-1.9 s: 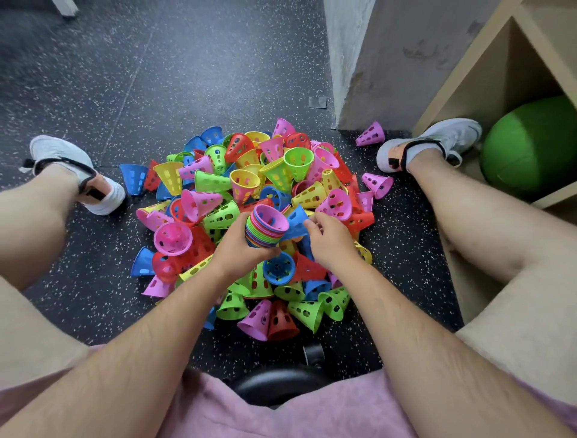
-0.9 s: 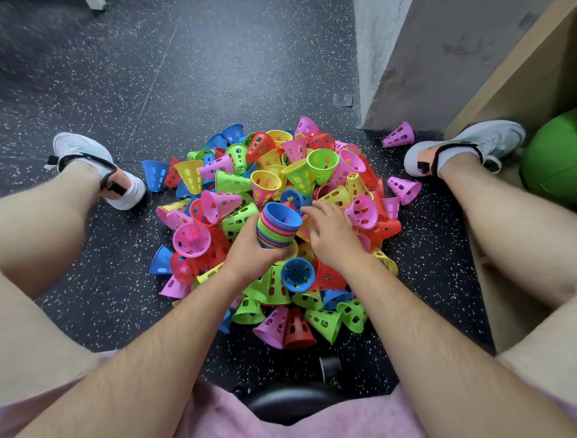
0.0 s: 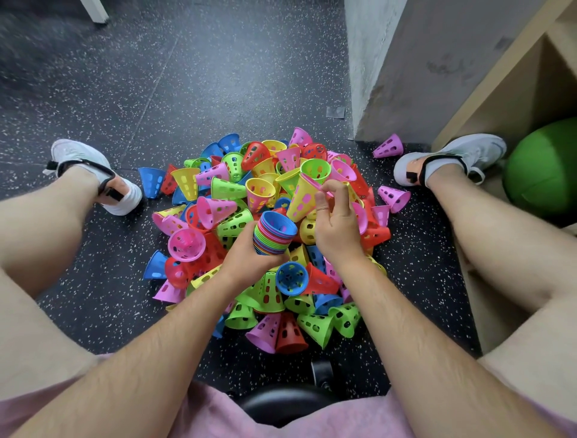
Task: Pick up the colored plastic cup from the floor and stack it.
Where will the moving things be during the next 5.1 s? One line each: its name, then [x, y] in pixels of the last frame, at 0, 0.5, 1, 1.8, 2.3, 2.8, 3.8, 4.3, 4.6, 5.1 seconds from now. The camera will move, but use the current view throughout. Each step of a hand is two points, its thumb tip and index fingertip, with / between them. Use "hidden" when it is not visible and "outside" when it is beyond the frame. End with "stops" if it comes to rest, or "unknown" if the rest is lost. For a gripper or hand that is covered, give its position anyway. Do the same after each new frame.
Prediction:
tall stack of multicolored cups: [273, 235] [281, 230] [304, 232] [290, 233] [299, 247] [298, 247] [296, 242] stops
nested yellow and pink cups: [304, 198] [287, 217] [313, 222] hidden hidden hidden hidden hidden hidden hidden
pink plastic cup: [359, 217] [359, 217] [354, 210] [299, 223] [310, 238] [308, 237] hidden hidden hidden hidden
pink plastic cup: hidden hidden hidden hidden [336, 256] [339, 241] [306, 231] [305, 233] [305, 233] hidden
pink plastic cup: hidden hidden hidden hidden hidden [333, 266] [333, 266] [329, 262] [332, 231] [308, 226]
left hand: [288, 258]/[273, 227] [296, 256]/[279, 223] [316, 258]/[303, 228] [302, 261]/[288, 229] [307, 275]/[295, 241] [306, 274]/[295, 241] [305, 270]/[293, 238] stops
right hand: [319, 194]/[320, 193] [308, 213]/[303, 207] [342, 219]/[336, 214] [316, 228]/[305, 222] [339, 259]/[335, 240] [359, 240]/[350, 237] [340, 266]/[324, 257] [331, 262]/[328, 264] [347, 221]/[342, 219] [322, 221]/[317, 218]

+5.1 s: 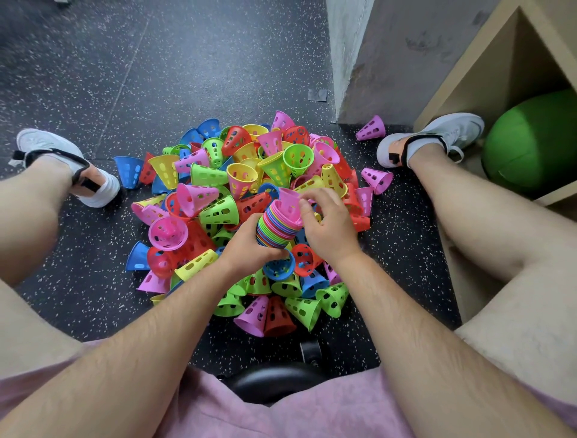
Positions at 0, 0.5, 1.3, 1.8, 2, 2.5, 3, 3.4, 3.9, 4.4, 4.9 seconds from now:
tall stack of multicolored cups: [278, 226] [278, 226] [276, 225] [277, 228] [277, 228] [271, 229] [258, 226] stops
red plastic cup: [306, 259] [306, 259] [308, 234] [315, 198] [316, 191] [279, 215] [265, 214] [263, 216] [263, 220] hidden hidden
blue plastic cup: [279, 266] [279, 266] [279, 266] [279, 266] [279, 266] [279, 266] [279, 266] [277, 264] [304, 209] [266, 216] [266, 214]
left hand: [288, 253]/[274, 220] [289, 253]/[274, 222] [287, 253]/[272, 221] [287, 254]/[272, 223] [285, 256]/[272, 224] [283, 255]/[269, 222] [270, 254]/[254, 221] [269, 257]/[253, 226] [267, 259]/[252, 227] stops
right hand: [304, 202]/[299, 200] [317, 240]/[306, 246] [311, 227]/[311, 236] [305, 194]/[320, 191] [300, 192]/[322, 185] [283, 205]/[291, 201] [286, 262]/[277, 251] [284, 265]/[280, 253] [293, 213]/[314, 206] [267, 219]/[271, 204] [288, 240]/[292, 240]

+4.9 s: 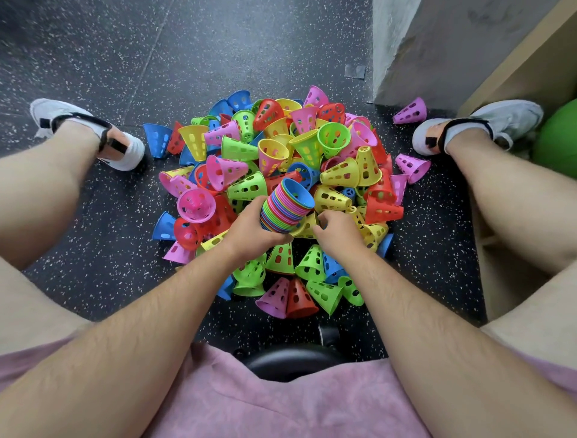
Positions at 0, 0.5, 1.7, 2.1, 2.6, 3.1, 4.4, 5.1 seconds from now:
tall stack of multicolored cups: [285, 208] [284, 211] [303, 208] [301, 208] [295, 204] [294, 206] [304, 201] [304, 196]
yellow plastic cup: [306, 227] [311, 220] [319, 191] [316, 191] [311, 186] hidden hidden hidden
yellow plastic cup: [331, 200] [331, 200] [333, 196] [335, 195] [325, 169] [327, 183] [317, 189] hidden
yellow plastic cup: [342, 174] [342, 174] [342, 174] [342, 174] [342, 174] hidden [339, 174] [321, 172]
left hand: [291, 238]/[279, 203] [292, 242]/[278, 208] [310, 237]/[297, 205] [306, 238]/[294, 206] [302, 235]/[288, 204] [303, 238]/[290, 204] [311, 231]/[298, 198] [314, 227]/[299, 195]
right hand: [316, 223]/[319, 223] [325, 209]/[326, 213] [336, 202]/[345, 190] [340, 197]/[349, 190] [336, 183]/[344, 168] [320, 190]/[326, 155] [343, 175]/[358, 162] [337, 174]/[329, 171]

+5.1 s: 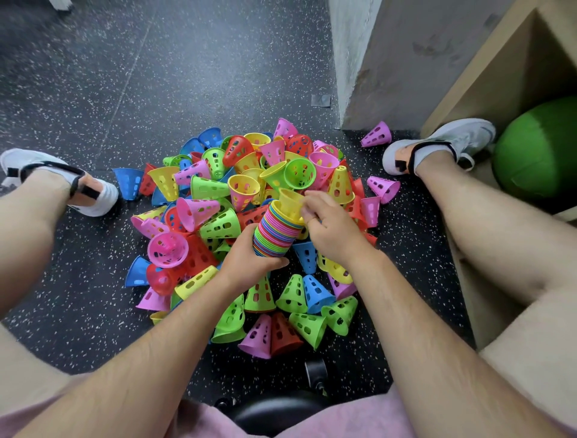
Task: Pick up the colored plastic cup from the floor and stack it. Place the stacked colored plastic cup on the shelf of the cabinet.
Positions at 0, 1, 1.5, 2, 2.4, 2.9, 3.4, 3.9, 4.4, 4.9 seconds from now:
tall stack of multicolored cups: [276, 231] outside hidden hidden hidden hidden hidden hidden hidden hidden
green plastic cup: hidden hidden hidden hidden hidden [263, 290] [263, 290] [254, 275] [246, 261] [232, 249]
nested yellow and red cups: hidden hidden hidden hidden hidden [260, 251] [260, 251] [260, 251] [269, 256] [279, 261]
left hand: [288, 261]/[271, 230] outside unknown
right hand: [303, 208]/[297, 205] outside unknown

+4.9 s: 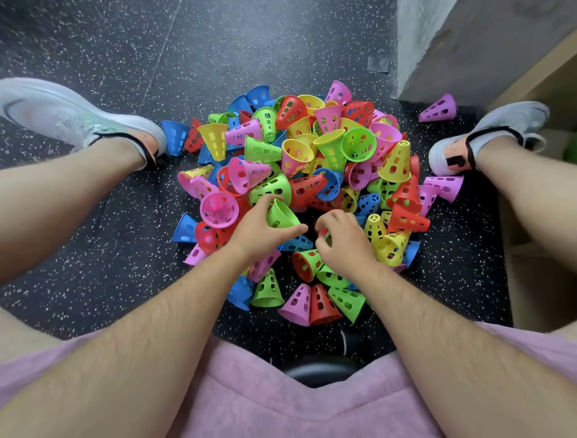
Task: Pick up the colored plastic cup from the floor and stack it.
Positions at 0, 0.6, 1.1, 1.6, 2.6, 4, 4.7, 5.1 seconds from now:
green plastic cup: [282, 217] [297, 228] [301, 227] [291, 235] [290, 222] [226, 203] [241, 203] [241, 205]
nested yellow and red cups: [324, 233] [332, 236] [319, 212] [296, 229] hidden hidden hidden hidden
nested green and red cups: [307, 264] [307, 264] [307, 264] [310, 266] [298, 208] [230, 195] hidden hidden
pink plastic cup: [248, 174] [248, 174] [248, 174] [248, 174] [248, 174] [245, 170] [247, 195] [246, 198]
left hand: [307, 225]/[284, 197] [322, 243]/[301, 209] [329, 244]/[310, 207] [313, 250]/[295, 215] [313, 235]/[293, 202] [249, 209]/[223, 185] [267, 216]/[240, 184] [264, 219]/[240, 188]
right hand: [320, 237]/[317, 232] [346, 224]/[339, 217] [334, 202]/[329, 199] [332, 260]/[310, 263] [313, 211]/[308, 206] [261, 167]/[257, 166] [280, 191]/[283, 180] [276, 190]/[277, 189]

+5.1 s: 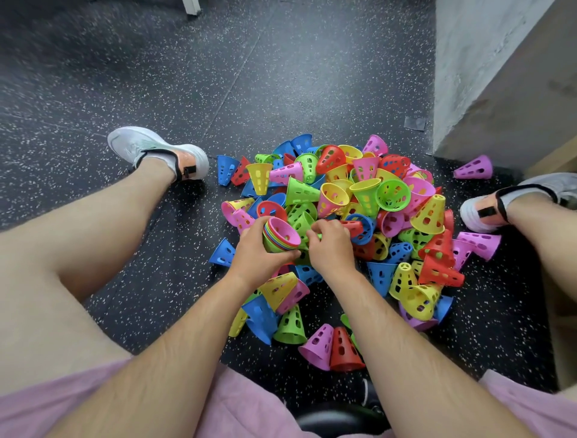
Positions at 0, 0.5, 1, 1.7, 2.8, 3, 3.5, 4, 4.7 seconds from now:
green plastic cup: [278, 238] [275, 235] [274, 221] [277, 218] [291, 230] [301, 233] [304, 241] [304, 242] [299, 227]
green plastic cup: [305, 228] [288, 209] [279, 212] [281, 210] hidden hidden hidden hidden hidden
green plastic cup: [302, 192] [302, 192] [302, 192] [299, 194] [296, 224] [307, 228] [309, 235] [309, 237] hidden
red plastic cup: [352, 228] [352, 228] [352, 228] [352, 228] [352, 228] [346, 233] [333, 246] [343, 260] [304, 217]
left hand: [299, 254]/[280, 222] [297, 246]/[278, 219] [299, 232]/[278, 206] [299, 229]/[277, 201] [313, 244]/[296, 215] [324, 244]/[303, 217] [325, 253]/[306, 224] [325, 256]/[306, 226] [324, 238]/[304, 214]
right hand: [312, 228]/[312, 228] [304, 211]/[299, 209] [302, 207]/[291, 194] [306, 191]/[304, 188] [301, 221]/[300, 217] [330, 217]/[322, 213] [332, 248]/[330, 222] [342, 245]/[341, 240] [321, 223]/[317, 222]

